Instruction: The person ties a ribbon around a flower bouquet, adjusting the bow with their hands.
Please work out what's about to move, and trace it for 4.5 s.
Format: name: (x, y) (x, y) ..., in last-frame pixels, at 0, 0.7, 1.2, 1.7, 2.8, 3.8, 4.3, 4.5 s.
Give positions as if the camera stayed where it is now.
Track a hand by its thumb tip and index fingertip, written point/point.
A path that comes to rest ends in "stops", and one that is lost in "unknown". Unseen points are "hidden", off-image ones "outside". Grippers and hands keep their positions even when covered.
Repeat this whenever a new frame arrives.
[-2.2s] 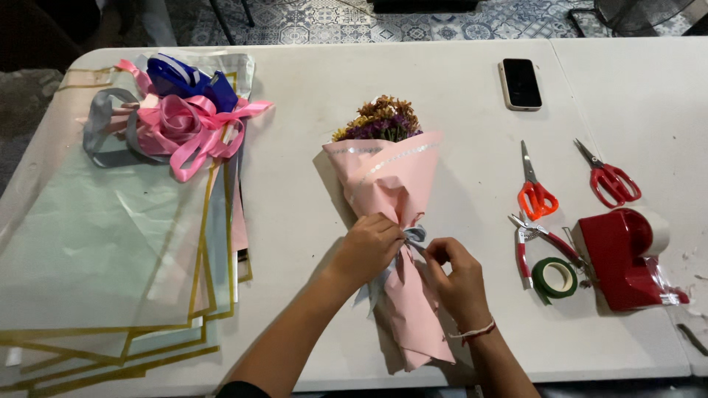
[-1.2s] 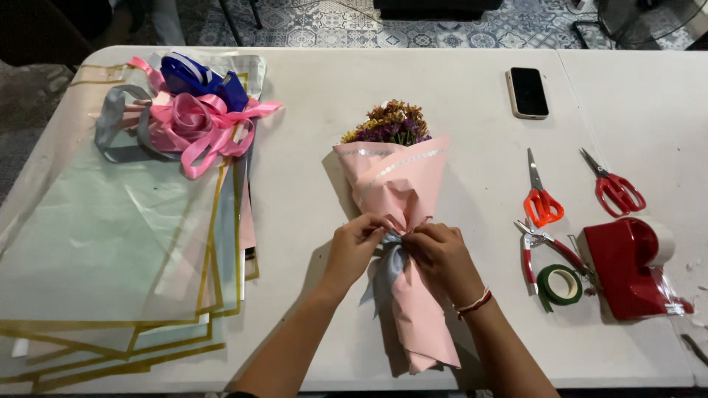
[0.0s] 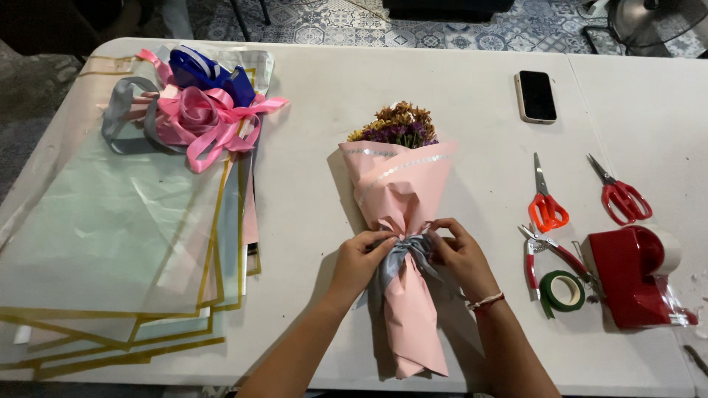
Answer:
silver-blue satin ribbon bow: (407, 243) (406, 240) (422, 236) (416, 240) (413, 252) (416, 244) (416, 241) (408, 242)
left hand: (394, 241)/(396, 233) (385, 235)/(389, 231) (406, 242)/(413, 232) (401, 234)/(410, 237) (424, 231)/(420, 226) (429, 215)/(419, 214) (431, 221)/(419, 217) (408, 217)/(392, 212)
right hand: (430, 233)/(430, 230) (439, 249)/(429, 246) (441, 228)/(445, 213) (432, 287)/(426, 278) (430, 236)/(446, 228) (426, 243)/(437, 236) (430, 243)/(437, 240) (447, 244)/(453, 238)

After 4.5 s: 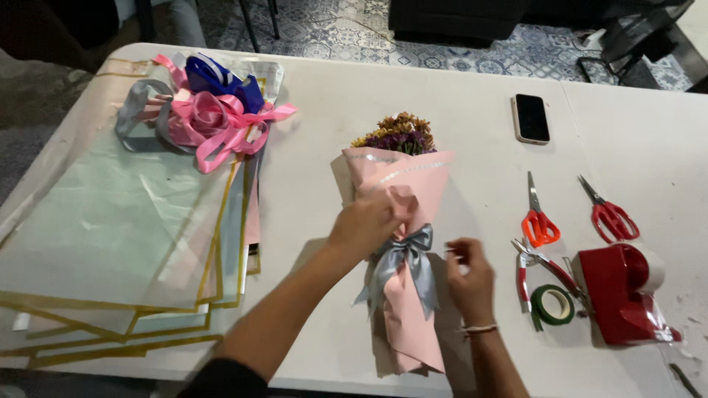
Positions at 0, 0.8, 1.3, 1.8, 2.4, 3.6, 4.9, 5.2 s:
silver-blue satin ribbon bow: (406, 245) (396, 244) (395, 245) (393, 242) (385, 240) (396, 245) (389, 239) (388, 241)
left hand: (407, 222)/(392, 216) (390, 251)/(369, 218) (375, 240)/(382, 235) (373, 234)/(361, 221) (398, 290)/(403, 284) (400, 305)/(399, 303) (385, 243)/(382, 219) (381, 238)/(380, 218)
right hand: (443, 250)/(449, 244) (415, 251)/(424, 244) (416, 246)/(417, 258) (418, 246)/(419, 251) (394, 244)/(389, 237) (408, 283)/(404, 269) (385, 266)/(382, 256) (392, 256)/(386, 239)

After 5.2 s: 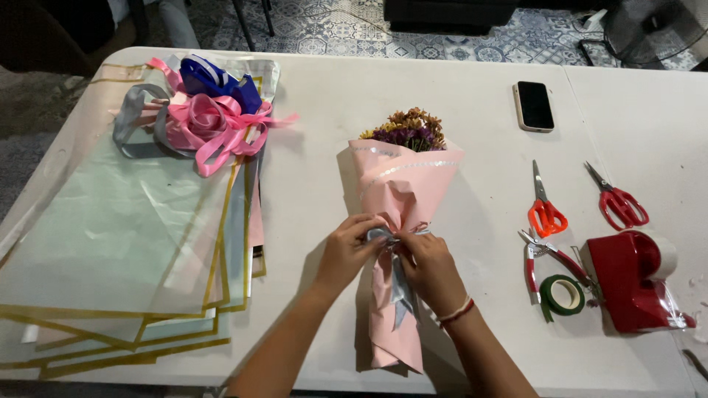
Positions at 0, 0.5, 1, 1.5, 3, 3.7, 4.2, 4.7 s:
silver-blue satin ribbon bow: (393, 240) (387, 244) (389, 243) (401, 242) (407, 245) (406, 248) (408, 245) (396, 248)
left hand: (386, 237)/(384, 218) (377, 237)/(375, 236) (384, 228)/(380, 228) (400, 248)/(396, 233) (409, 248)/(408, 234) (407, 247)/(408, 241) (405, 245)/(404, 241) (391, 239)/(393, 228)
right hand: (397, 255)/(391, 238) (393, 247)/(393, 244) (399, 253)/(398, 252) (401, 259)/(411, 255) (424, 244)/(429, 239) (408, 249)/(411, 251) (413, 259)/(415, 263) (404, 249)/(399, 237)

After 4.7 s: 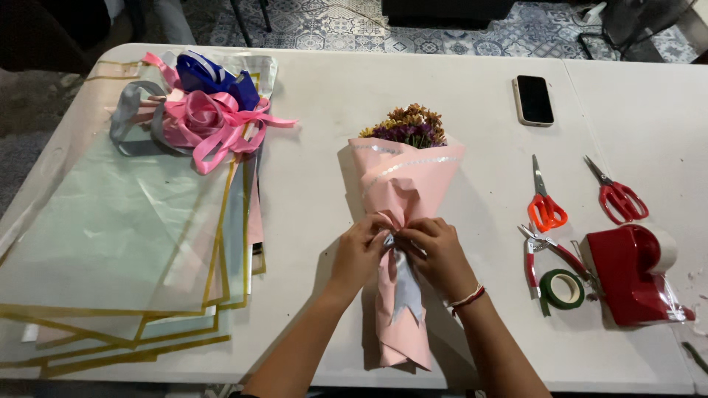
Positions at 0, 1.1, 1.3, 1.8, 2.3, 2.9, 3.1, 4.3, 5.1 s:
silver-blue satin ribbon bow: (395, 243) (410, 241) (409, 239) (394, 241) (398, 242) (394, 242) (394, 243) (404, 238) (408, 234)
left hand: (390, 235)/(391, 224) (403, 240)/(406, 240) (402, 241)/(405, 239) (388, 239)/(385, 225) (390, 237)/(393, 225) (401, 257)/(381, 251) (402, 273)/(392, 282) (393, 230)/(401, 222) (388, 228)/(397, 236)
right hand: (403, 245)/(398, 233) (416, 259)/(417, 255) (414, 262)/(415, 259) (399, 245)/(396, 235) (401, 243)/(400, 235) (399, 245)/(399, 235) (399, 246)/(397, 238) (420, 240)/(420, 234) (428, 247)/(420, 241)

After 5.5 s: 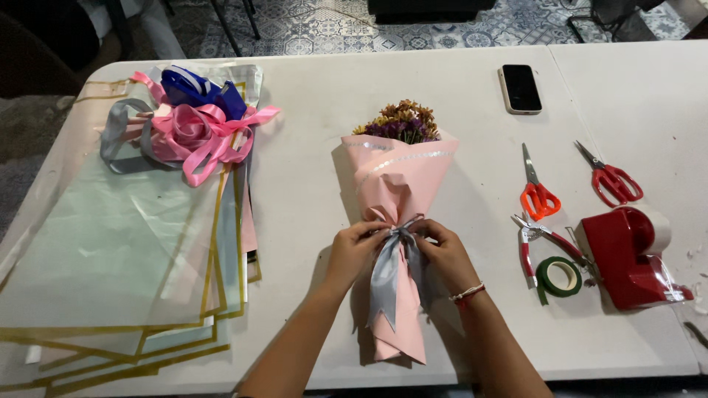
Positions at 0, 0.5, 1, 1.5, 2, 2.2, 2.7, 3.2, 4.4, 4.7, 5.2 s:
silver-blue satin ribbon bow: (398, 233) (399, 232) (399, 231) (407, 240) (400, 249) (397, 245) (393, 243) (387, 244) (385, 243) (389, 241) (399, 246)
left hand: (389, 231)/(387, 224) (380, 227)/(392, 223) (385, 247)/(365, 225) (384, 267)/(380, 253) (396, 241)/(398, 231) (398, 243)/(398, 226) (387, 232)/(389, 222) (381, 229)/(386, 221) (376, 233)/(389, 224) (376, 231)/(370, 220) (384, 250)/(390, 243)
right hand: (412, 237)/(408, 231) (413, 243)/(408, 233) (424, 246)/(429, 236) (405, 286)/(402, 266) (405, 244)/(401, 235) (405, 248)/(398, 239) (403, 248)/(397, 243) (394, 247)/(391, 242) (391, 249)/(385, 249) (403, 250)/(404, 237) (410, 266)/(409, 260)

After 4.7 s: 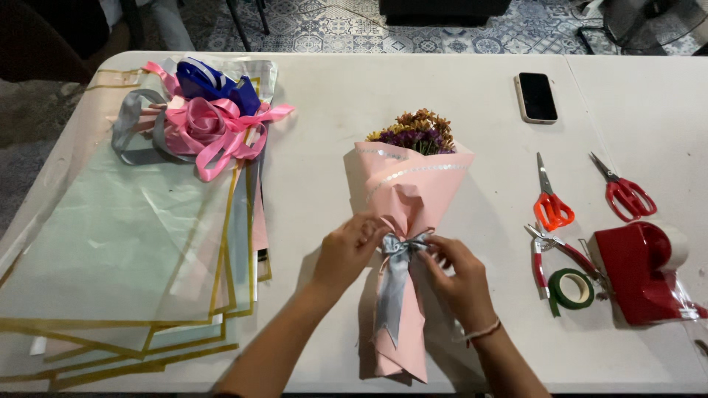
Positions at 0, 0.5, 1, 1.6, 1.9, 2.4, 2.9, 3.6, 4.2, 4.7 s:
flower bouquet in pink paper: (406, 218) (413, 221) (423, 235) stops
silver-blue satin ribbon bow: (404, 247) (414, 252) (429, 264) (430, 266) (420, 270) (418, 270) (426, 270) (430, 266) stops
left hand: (391, 236)/(385, 224) (398, 255)/(405, 249) (423, 285)/(408, 251) (424, 295)/(423, 288) (429, 290)/(410, 268) (427, 294)/(405, 278) (425, 291)/(413, 289) (421, 265)/(422, 254) (416, 264)/(416, 248) (420, 263)/(423, 245)
right hand: (418, 256)/(419, 243) (424, 273)/(423, 266) (429, 297)/(435, 285) (437, 289)/(444, 299) (431, 267)/(430, 258) (430, 267)/(423, 261) (437, 271)/(431, 257) (446, 261)/(448, 251) (439, 266)/(435, 256) (437, 264)/(432, 257)

